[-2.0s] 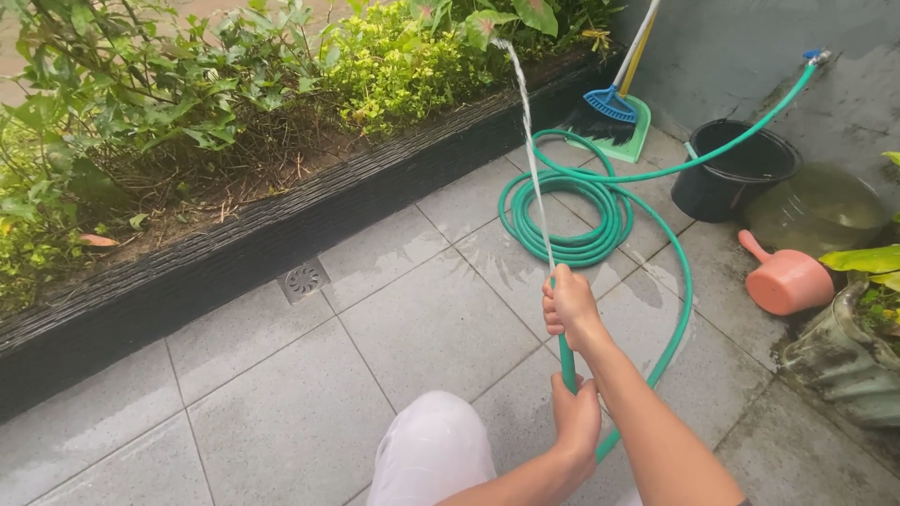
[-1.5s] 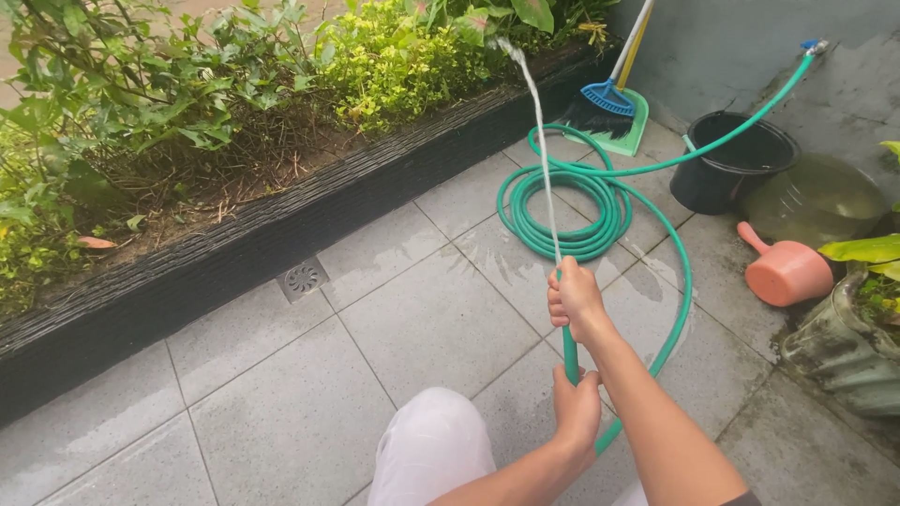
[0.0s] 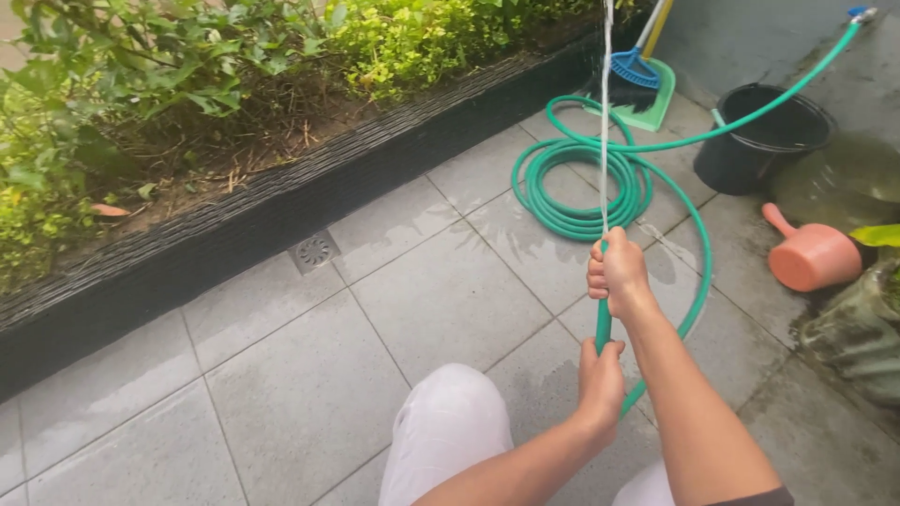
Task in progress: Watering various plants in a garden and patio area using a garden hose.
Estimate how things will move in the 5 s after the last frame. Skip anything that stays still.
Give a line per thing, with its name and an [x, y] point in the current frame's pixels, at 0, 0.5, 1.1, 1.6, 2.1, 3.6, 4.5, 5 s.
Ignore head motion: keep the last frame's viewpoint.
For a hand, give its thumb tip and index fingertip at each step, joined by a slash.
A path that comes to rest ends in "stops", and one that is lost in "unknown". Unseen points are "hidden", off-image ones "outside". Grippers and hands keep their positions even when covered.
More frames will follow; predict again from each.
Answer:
green garden hose: [603, 326] [597, 325] [581, 332] [583, 330] [580, 334] [566, 358] stops
left hand: [618, 347]/[619, 354] [600, 347]/[611, 359] [581, 350]/[601, 364] [581, 349]/[605, 369] [581, 352]/[604, 371] [578, 352]/[563, 379] [587, 369]/[595, 373] [586, 369]/[598, 371]
right hand: [606, 246]/[611, 259] [586, 251]/[593, 262] [560, 260]/[567, 271] [558, 266]/[569, 275] [552, 270]/[560, 280] [521, 296]/[532, 303] [515, 307]/[526, 311] [513, 302]/[520, 310]

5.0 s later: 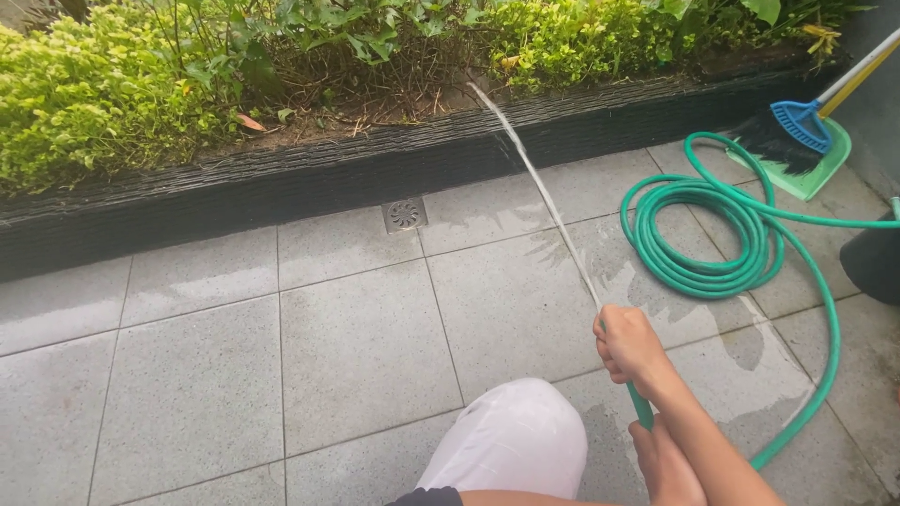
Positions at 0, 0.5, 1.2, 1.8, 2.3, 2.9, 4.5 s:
green garden hose: [641, 406] [622, 407] [622, 406] [620, 407] [620, 408] [616, 406] hidden
right hand: [605, 325]/[611, 336] [580, 327]/[584, 341] [575, 330]/[583, 342] [567, 334]/[578, 343] stops

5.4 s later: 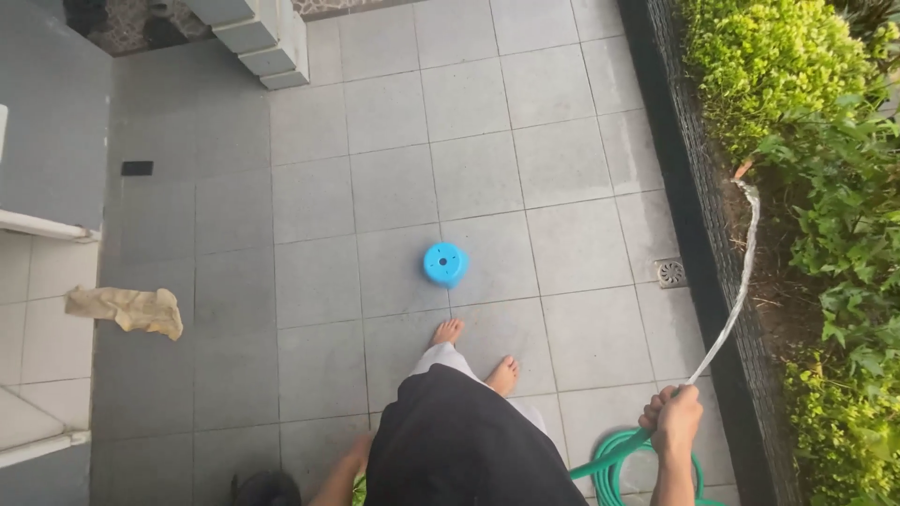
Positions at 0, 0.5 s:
green garden hose: [619, 453] [553, 450]
left hand: [387, 435]/[388, 432] [346, 380]/[350, 381]
right hand: [678, 391]/[674, 401] [608, 375]/[590, 388]

